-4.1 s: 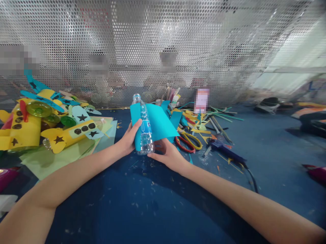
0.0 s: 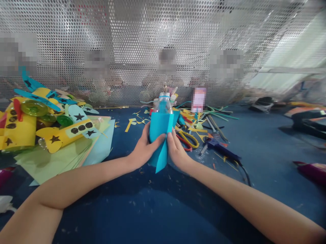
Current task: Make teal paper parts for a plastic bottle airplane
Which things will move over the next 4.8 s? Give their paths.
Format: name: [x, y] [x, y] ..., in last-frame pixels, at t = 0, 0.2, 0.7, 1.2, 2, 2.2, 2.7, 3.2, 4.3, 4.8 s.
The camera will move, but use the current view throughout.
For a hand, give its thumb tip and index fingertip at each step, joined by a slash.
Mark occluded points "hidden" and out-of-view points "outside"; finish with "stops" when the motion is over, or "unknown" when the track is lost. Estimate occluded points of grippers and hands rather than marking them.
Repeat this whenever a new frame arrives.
clear plastic bottle: [161, 130] [160, 129] [160, 127] [162, 124] [163, 126] [163, 127] [166, 129] [171, 160] [146, 139] [146, 139]
teal paper sheet: [160, 137] [159, 137] [160, 135] [160, 132] [162, 136] [162, 136] [167, 133] [174, 162] [148, 139] [147, 139]
left hand: [165, 132]/[155, 120] [162, 131]/[154, 119] [154, 126]/[153, 118] [156, 128]/[152, 114] [158, 137]/[153, 115] [155, 136]/[152, 116] [159, 128]/[153, 108] [154, 164]/[168, 140] [139, 140]/[143, 130] [139, 139]/[142, 130]
right hand: [168, 132]/[163, 118] [165, 131]/[162, 116] [164, 130]/[161, 113] [162, 134]/[160, 114] [159, 141]/[163, 116] [158, 142]/[163, 116] [166, 121]/[161, 117] [160, 151]/[150, 145] [154, 140]/[151, 131] [156, 139]/[150, 131]

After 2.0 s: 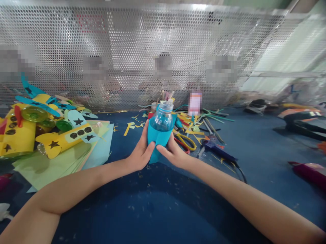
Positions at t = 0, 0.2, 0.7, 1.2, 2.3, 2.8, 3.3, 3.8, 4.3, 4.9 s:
clear plastic bottle: [160, 130] [160, 131] [163, 132] [168, 162] [144, 143] [144, 143] [144, 142] [145, 143] [145, 141] [140, 132]
teal paper sheet: [158, 139] [158, 140] [164, 136] [172, 165] [146, 143] [145, 143] [146, 142] [147, 143] [148, 140] [142, 131]
dark blue hot glue gun: [217, 150] [217, 150] [217, 150] [217, 150] [217, 150] [217, 150] [217, 150] [217, 150] [217, 150] [219, 131]
left hand: [154, 141]/[150, 119] [152, 140]/[149, 120] [156, 132]/[150, 112] [152, 168]/[165, 143] [137, 143]/[141, 134] [137, 143]/[140, 134] [138, 140]/[145, 133] [139, 141]/[146, 132] [139, 140]/[143, 131] [135, 132]/[136, 124]
right hand: [156, 145]/[159, 120] [155, 146]/[160, 120] [162, 125]/[158, 121] [158, 154]/[148, 148] [152, 143]/[148, 135] [153, 142]/[148, 135] [154, 140]/[148, 135] [155, 140]/[149, 135] [186, 133]/[191, 130] [214, 138]/[223, 133]

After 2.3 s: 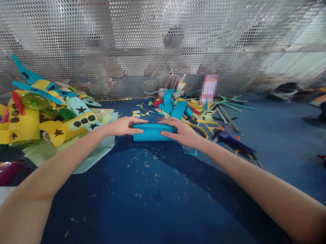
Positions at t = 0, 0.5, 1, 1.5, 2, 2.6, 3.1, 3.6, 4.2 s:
clear plastic bottle: [151, 132] [151, 132] [151, 132] [152, 132] [152, 130] [146, 120] stops
teal paper sheet: [153, 132] [153, 132] [153, 132] [155, 132] [155, 130] [148, 120] stops
dark blue hot glue gun: [233, 142] [233, 142] [233, 142] [233, 142] [233, 142] [243, 118] [189, 115] [172, 123] [182, 117]
left hand: [143, 132]/[148, 122] [144, 132]/[147, 122] [145, 129]/[152, 122] [146, 130]/[153, 120] [146, 129]/[150, 119] [141, 120]/[141, 112] [141, 121]/[142, 112] [144, 124]/[145, 113] [145, 124]/[145, 114]
right hand: [160, 133]/[156, 123] [162, 131]/[156, 123] [163, 129]/[156, 123] [164, 130]/[157, 123] [200, 122]/[205, 118] [232, 127]/[246, 121] [177, 115]/[180, 127] [162, 125]/[167, 137] [172, 118]/[180, 130]

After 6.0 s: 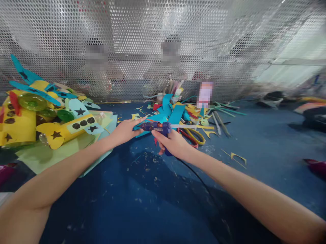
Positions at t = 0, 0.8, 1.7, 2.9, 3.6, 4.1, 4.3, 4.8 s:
dark blue hot glue gun: [159, 128] [170, 124] [233, 132] [235, 142] stops
left hand: [142, 129]/[146, 118] [145, 129]/[146, 117] [142, 128]/[145, 119] [142, 135]/[147, 122] [141, 133]/[149, 125] [141, 131]/[147, 126] [140, 131]/[147, 127] [141, 130]/[145, 119]
right hand: [151, 131]/[159, 142] [161, 127]/[170, 137] [226, 137]/[239, 136] [161, 134]/[156, 122] [161, 133]/[156, 126] [161, 132]/[156, 127] [162, 131]/[156, 126] [165, 132]/[160, 127]

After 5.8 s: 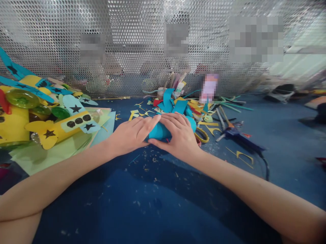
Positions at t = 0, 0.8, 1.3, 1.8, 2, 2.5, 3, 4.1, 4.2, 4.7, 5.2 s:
clear plastic bottle: [162, 130] [156, 114] [153, 112] [136, 111] [137, 115] [138, 116] [137, 109] [135, 115] stops
teal paper sheet: [162, 130] [159, 113] [156, 112] [138, 113] [139, 118] [141, 117] [140, 108] [139, 114] stops
long teal paper strip: [168, 98] [168, 98] [168, 98] [168, 98] [168, 98] [168, 98] [168, 98] [168, 98] [168, 98] [172, 92] hidden
left hand: [156, 142]/[162, 118] [143, 128]/[140, 99] [133, 111]/[127, 94] [129, 99]/[131, 99] [132, 103]/[131, 99] [123, 96]/[121, 95] [121, 104]/[117, 109] [150, 138]/[150, 131] [151, 139]/[150, 131] [146, 135]/[146, 129] [140, 128]/[144, 124]
right hand: [149, 139]/[151, 118] [172, 114]/[174, 103] [177, 108]/[170, 103] [161, 119]/[149, 124] [155, 129]/[149, 120] [154, 134]/[152, 112] [166, 128]/[170, 123] [179, 114]/[179, 115] [178, 107]/[175, 105] [177, 81]/[174, 78] [179, 75]/[194, 59]

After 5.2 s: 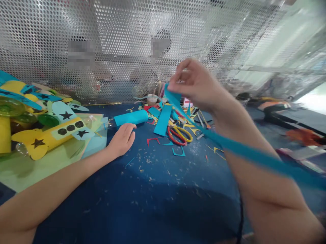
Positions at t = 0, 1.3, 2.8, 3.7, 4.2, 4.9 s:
long teal paper strip: [224, 142] [163, 168] [157, 165] hidden hidden [157, 165]
white marker pen: hidden [179, 109] [155, 134] [153, 135] [155, 133] [160, 131]
left hand: [134, 132]/[138, 129] [148, 152]/[150, 147] [148, 163]/[152, 148] unknown
right hand: [166, 90]/[176, 78] [184, 105]/[184, 105] [148, 128]/[155, 133] [145, 130]/[154, 135] [148, 127]/[156, 132] [153, 127]/[162, 130]

